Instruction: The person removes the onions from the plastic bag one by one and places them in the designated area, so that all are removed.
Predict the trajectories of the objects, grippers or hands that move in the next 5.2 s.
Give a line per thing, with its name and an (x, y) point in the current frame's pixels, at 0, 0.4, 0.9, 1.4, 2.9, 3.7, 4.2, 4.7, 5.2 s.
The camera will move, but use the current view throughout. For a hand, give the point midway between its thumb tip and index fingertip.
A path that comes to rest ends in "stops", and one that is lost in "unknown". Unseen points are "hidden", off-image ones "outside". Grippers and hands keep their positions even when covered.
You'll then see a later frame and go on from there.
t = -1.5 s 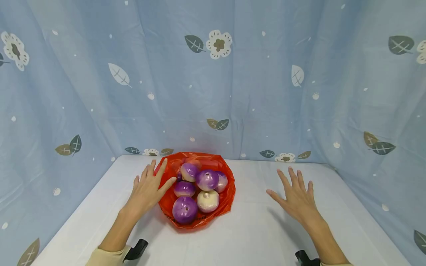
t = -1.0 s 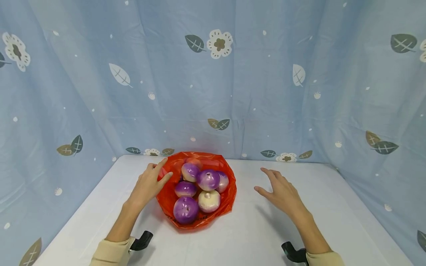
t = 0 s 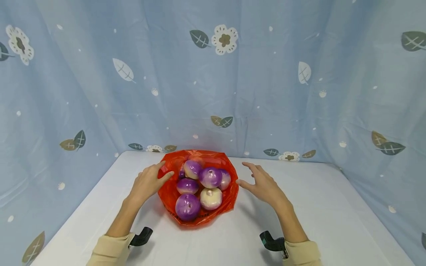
purple and white onion: (210, 178) (210, 178) (210, 178) (210, 178) (212, 176) (223, 169) (232, 167) (239, 167) (242, 168)
right hand: (239, 175) (238, 172) (226, 173) (216, 175) (214, 178) (226, 172) (234, 169) (241, 169) (245, 169)

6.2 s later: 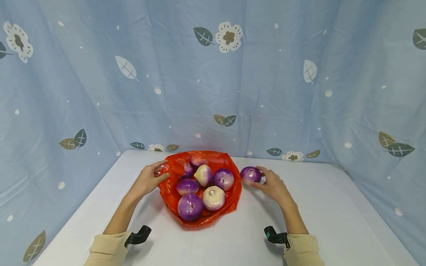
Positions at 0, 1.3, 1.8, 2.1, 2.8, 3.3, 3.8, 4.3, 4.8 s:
right hand: (253, 177) (256, 176) (256, 173) (254, 173) (234, 176) (227, 180) (224, 181) stops

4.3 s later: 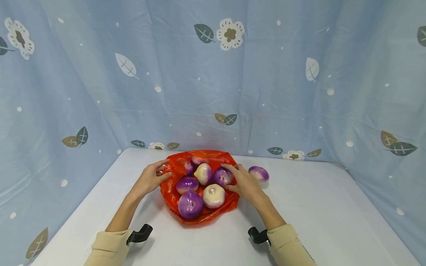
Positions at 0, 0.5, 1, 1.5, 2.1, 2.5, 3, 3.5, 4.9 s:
purple and white onion: (223, 177) (224, 178) (226, 177) (228, 176) (232, 173) (235, 172) (241, 171) (252, 168) (280, 172)
right hand: (222, 178) (222, 179) (224, 179) (228, 177) (232, 174) (235, 174) (242, 172) (254, 170) (283, 173)

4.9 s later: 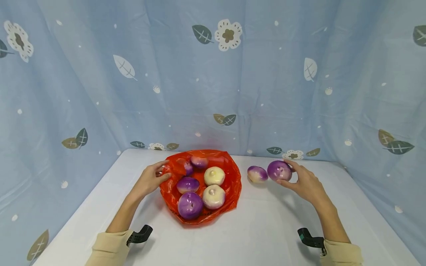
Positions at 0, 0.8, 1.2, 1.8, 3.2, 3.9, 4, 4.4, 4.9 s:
right hand: (282, 172) (282, 179) (282, 180) (281, 180) (283, 178) (276, 177) (274, 177) (271, 178) (268, 179)

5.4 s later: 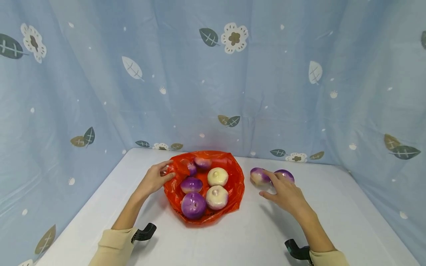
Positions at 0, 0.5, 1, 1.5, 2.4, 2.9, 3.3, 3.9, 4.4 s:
right hand: (262, 184) (252, 186) (238, 185) (228, 187) (217, 197) (217, 198) (217, 199) (217, 199) (220, 196)

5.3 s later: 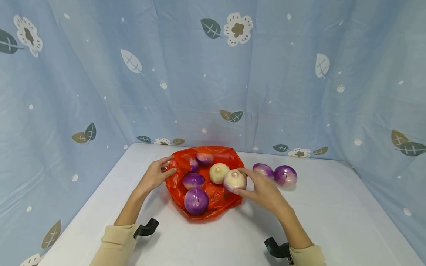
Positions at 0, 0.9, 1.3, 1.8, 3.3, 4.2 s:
white onion with purple tinge: (235, 181) (265, 177) (273, 177) (283, 175) (312, 173) (308, 180)
right hand: (235, 183) (267, 179) (276, 179) (285, 177) (316, 175) (312, 181)

